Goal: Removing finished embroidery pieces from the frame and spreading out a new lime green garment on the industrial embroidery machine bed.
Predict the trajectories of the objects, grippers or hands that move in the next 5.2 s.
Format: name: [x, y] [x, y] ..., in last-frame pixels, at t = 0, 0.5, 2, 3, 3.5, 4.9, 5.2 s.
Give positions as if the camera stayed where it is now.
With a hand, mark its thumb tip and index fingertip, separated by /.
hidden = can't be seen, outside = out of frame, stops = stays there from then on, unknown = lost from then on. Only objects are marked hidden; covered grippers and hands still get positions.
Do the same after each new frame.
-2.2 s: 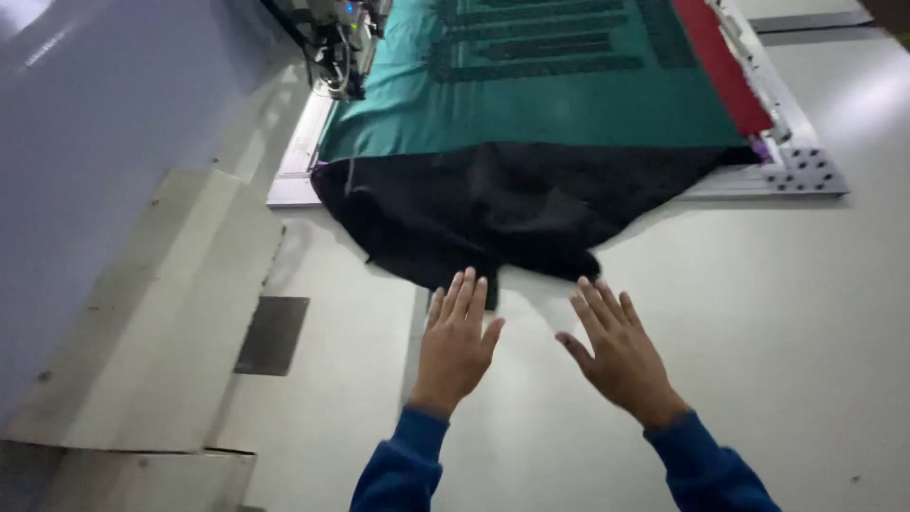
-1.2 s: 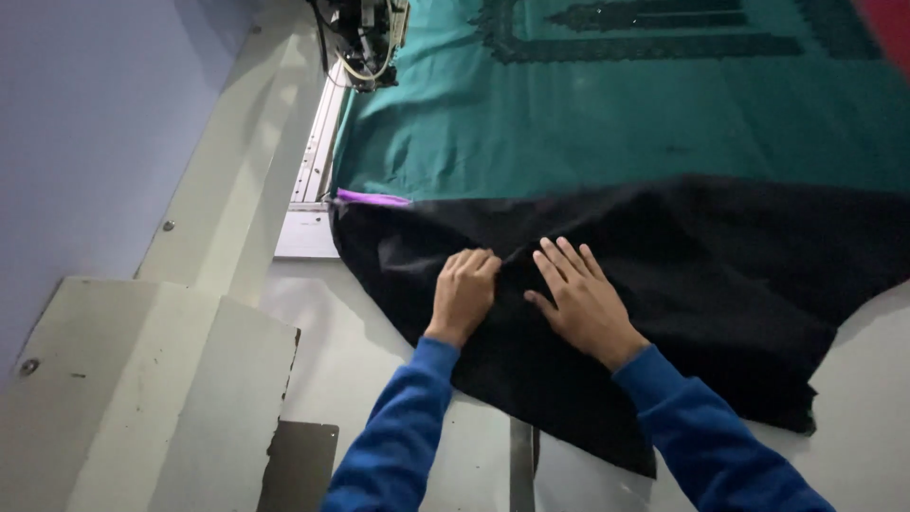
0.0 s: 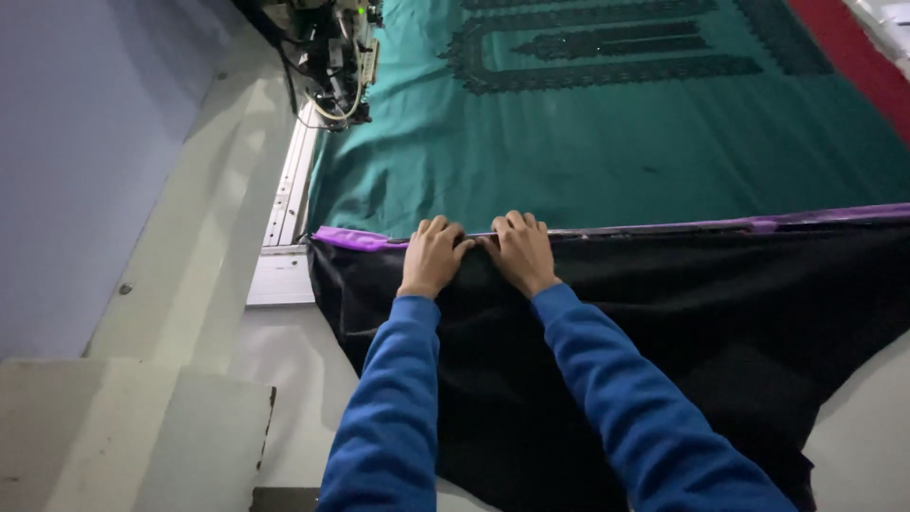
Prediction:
bunch of long black frame clips: [481, 236] [480, 238] [614, 238] [621, 236] [642, 227] [823, 219] [827, 218]
left hand: [473, 245]/[460, 238] [479, 240]/[460, 239] [628, 278]/[626, 258] [638, 235]/[616, 253] [646, 246]/[632, 265] [811, 228]/[799, 219] [803, 224]/[774, 213]
right hand: [479, 241]/[497, 235] [484, 239]/[510, 236] [626, 236]/[639, 238] [617, 238]/[629, 226] [616, 217]/[635, 225] [809, 225]/[820, 212] [818, 223]/[836, 213]

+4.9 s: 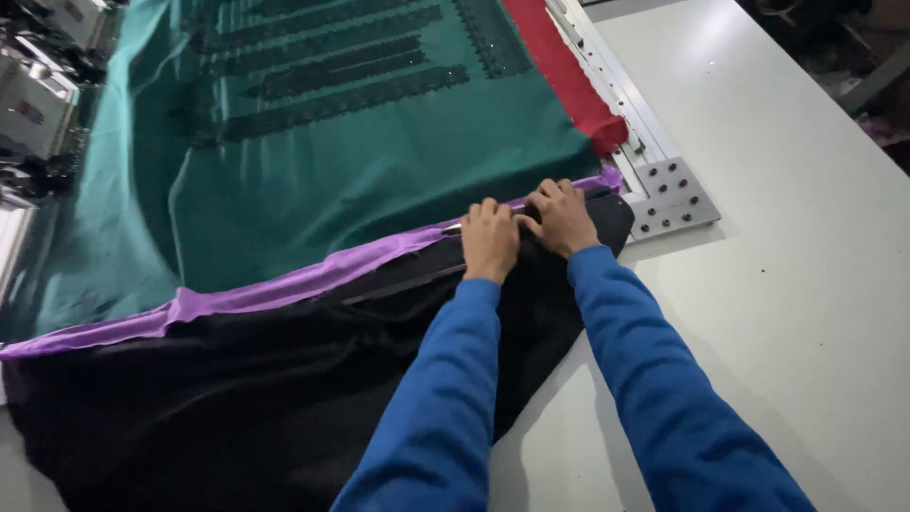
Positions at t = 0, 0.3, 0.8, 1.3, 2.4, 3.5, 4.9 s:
purple cloth strip: [341, 265] [341, 265] [341, 265] [341, 265] [328, 267] [314, 332] [400, 354]
bunch of long black frame clips: [523, 213] [525, 213] [525, 212] [506, 217] [436, 308] [471, 324] [492, 362]
left hand: [518, 224]/[506, 217] [511, 221]/[490, 214] [511, 215]/[495, 218] [464, 228]/[452, 218] [277, 385]/[272, 371] [374, 325]/[379, 320] [316, 370]/[325, 385]
right hand: [522, 220]/[531, 205] [522, 217]/[540, 204] [520, 210]/[539, 206] [503, 225]/[515, 208] [447, 319]/[446, 290] [435, 337]/[450, 318] [458, 349]/[479, 339]

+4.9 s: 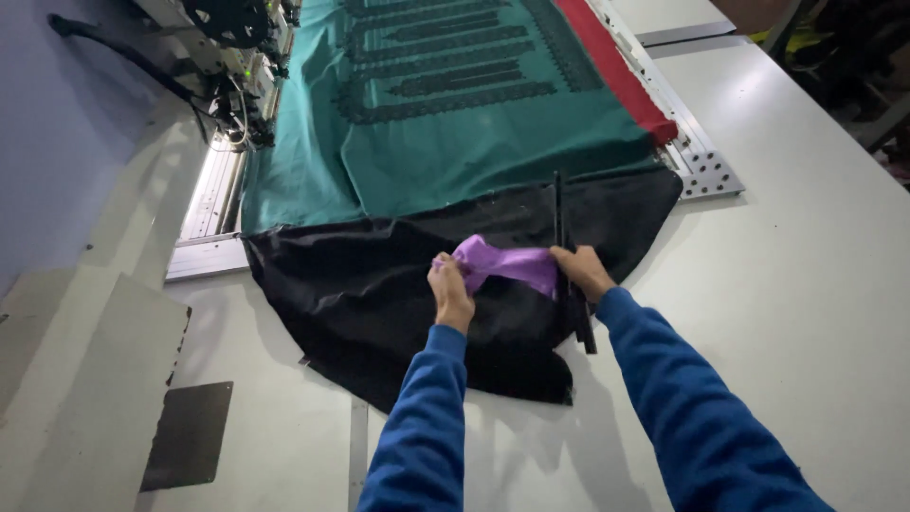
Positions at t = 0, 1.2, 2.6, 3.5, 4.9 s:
green embroidered fabric with black end and red border: [448, 164] [448, 164] [448, 164] [448, 164] [470, 166]
purple cloth strip: [498, 265] [619, 319] [829, 358] [810, 289] [812, 272]
bunch of long black frame clips: [570, 265] [709, 281] [871, 238] [874, 239] [829, 203]
left hand: [448, 259]/[456, 267] [651, 336]/[653, 327] [808, 362]/[809, 357] [794, 294]/[799, 286] [547, 207]/[545, 208]
right hand: [550, 250]/[559, 254] [677, 284]/[700, 268] [828, 246]/[844, 230] [824, 248]/[836, 234] [564, 154]/[587, 153]

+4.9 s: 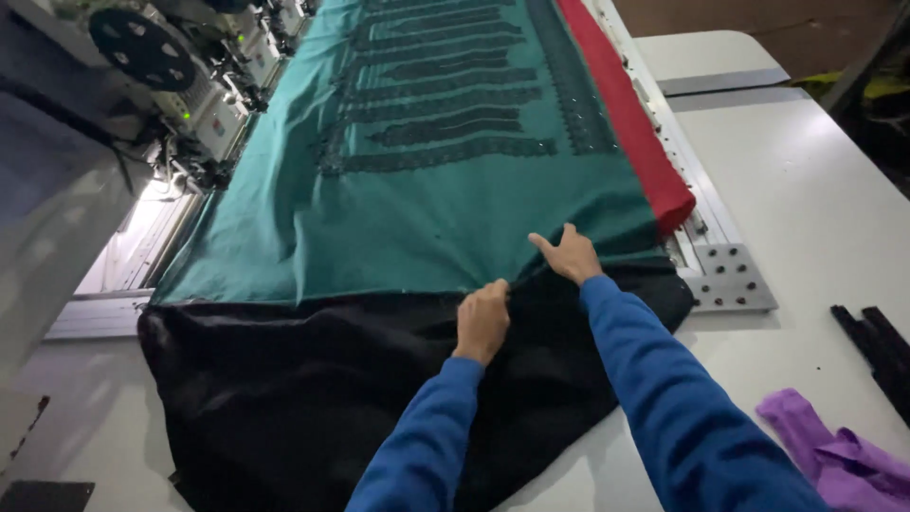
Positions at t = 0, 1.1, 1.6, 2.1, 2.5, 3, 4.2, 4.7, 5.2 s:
green embroidered fabric with black end and red border: [427, 235] [393, 257] [400, 275] [389, 275] [398, 291] [391, 294] [396, 302] [398, 343] [376, 394]
left hand: [505, 296]/[503, 296] [487, 378]/[499, 358] [469, 380]/[457, 366] [460, 362]/[465, 342] [501, 455]/[490, 483] [454, 329]/[448, 313] [465, 356]/[462, 352] outside outside/[383, 473]
right hand: [532, 233]/[567, 229] [490, 256]/[539, 228] [504, 336]/[508, 331] [453, 302]/[476, 313] [491, 311]/[492, 308] [444, 417]/[453, 419] [469, 386]/[484, 383] [472, 344]/[480, 303] [497, 397]/[497, 353]

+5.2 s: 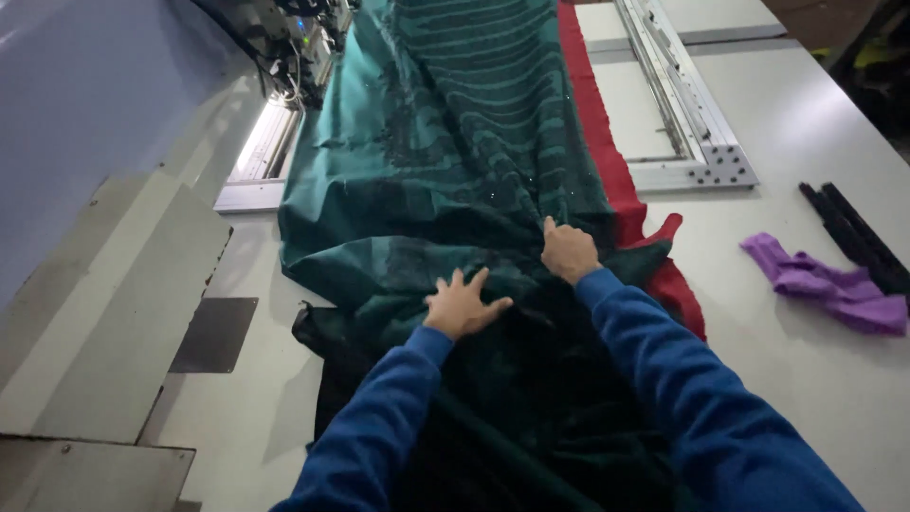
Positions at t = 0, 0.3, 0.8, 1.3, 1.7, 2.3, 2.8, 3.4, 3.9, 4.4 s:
green embroidered fabric with black end and red border: [462, 242] [480, 265] [486, 319] [467, 315] [445, 349] [456, 360] [463, 335] [499, 319] [476, 338] [484, 334]
left hand: [513, 300]/[483, 271] [547, 417]/[522, 364] [562, 474]/[534, 475] [517, 352]/[511, 348] outside [515, 418]/[470, 386] [526, 456]/[522, 446] [537, 480]/[519, 483] [473, 419]/[472, 414] outside
right hand: [552, 248]/[551, 219] [552, 287]/[549, 260] [574, 423]/[564, 386] [549, 451]/[553, 418] [500, 364]/[548, 312] [541, 458]/[544, 462] [511, 415]/[538, 391] [532, 391]/[531, 384] [501, 480]/[510, 487] [510, 407]/[525, 365]

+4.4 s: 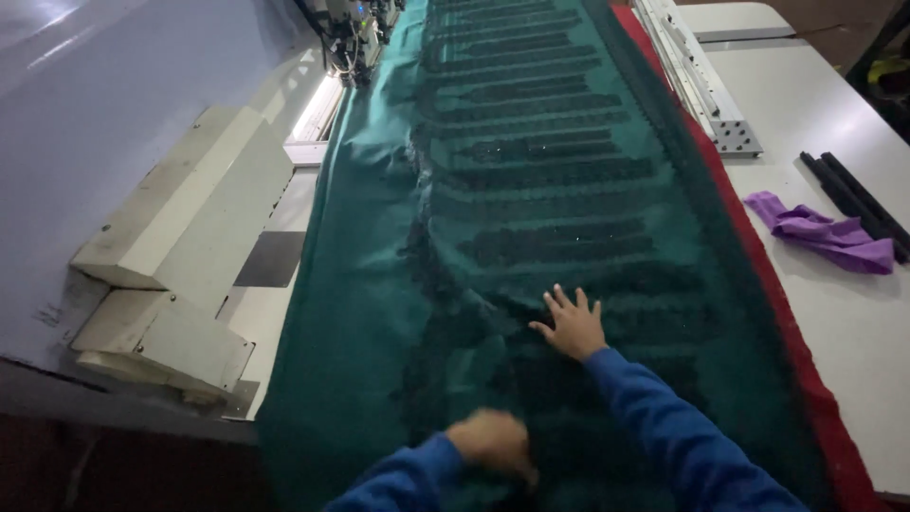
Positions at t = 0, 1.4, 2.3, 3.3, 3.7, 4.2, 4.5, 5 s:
green embroidered fabric with black end and red border: [512, 256] [499, 250] [499, 263] [516, 250] [512, 254] [515, 260] [515, 257] [486, 263]
left hand: [529, 457]/[514, 450] [537, 441]/[522, 444] [499, 335]/[504, 289] [513, 319]/[500, 286] [508, 323]/[494, 295] [524, 408]/[525, 413] [510, 351]/[494, 337] [512, 290]/[457, 280]
right hand: [531, 325]/[545, 294] [533, 297]/[548, 264] [558, 355]/[554, 354] [546, 305]/[560, 284] [544, 331]/[567, 339] [567, 284]/[590, 267] [590, 271]/[638, 253] [540, 324]/[534, 321]

